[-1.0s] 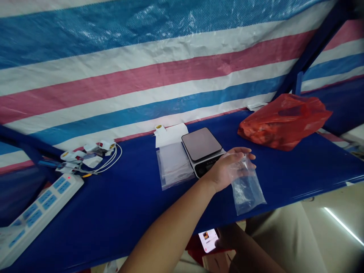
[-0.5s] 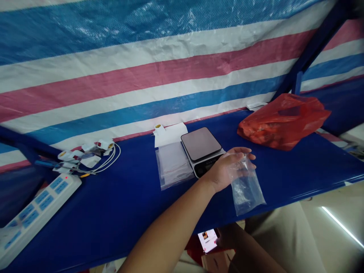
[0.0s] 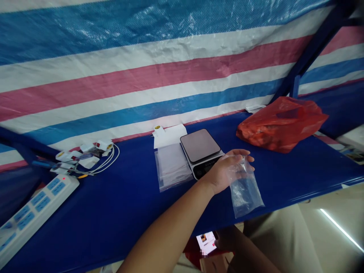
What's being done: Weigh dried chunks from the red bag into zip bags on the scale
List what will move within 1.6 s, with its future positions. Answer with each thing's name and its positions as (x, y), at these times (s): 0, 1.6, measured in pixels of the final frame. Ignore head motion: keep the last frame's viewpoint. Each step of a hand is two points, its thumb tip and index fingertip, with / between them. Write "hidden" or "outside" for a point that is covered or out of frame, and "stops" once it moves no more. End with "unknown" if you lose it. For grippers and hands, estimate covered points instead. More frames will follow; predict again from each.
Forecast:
right hand: (220, 243)/(210, 228) (217, 243)/(205, 221)

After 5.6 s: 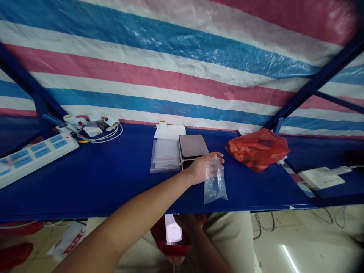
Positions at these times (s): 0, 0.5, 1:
clear zip bag: (214, 181) (220, 188) (226, 199)
left hand: (215, 155)/(222, 156) (227, 161)/(233, 163) (236, 174)/(244, 178)

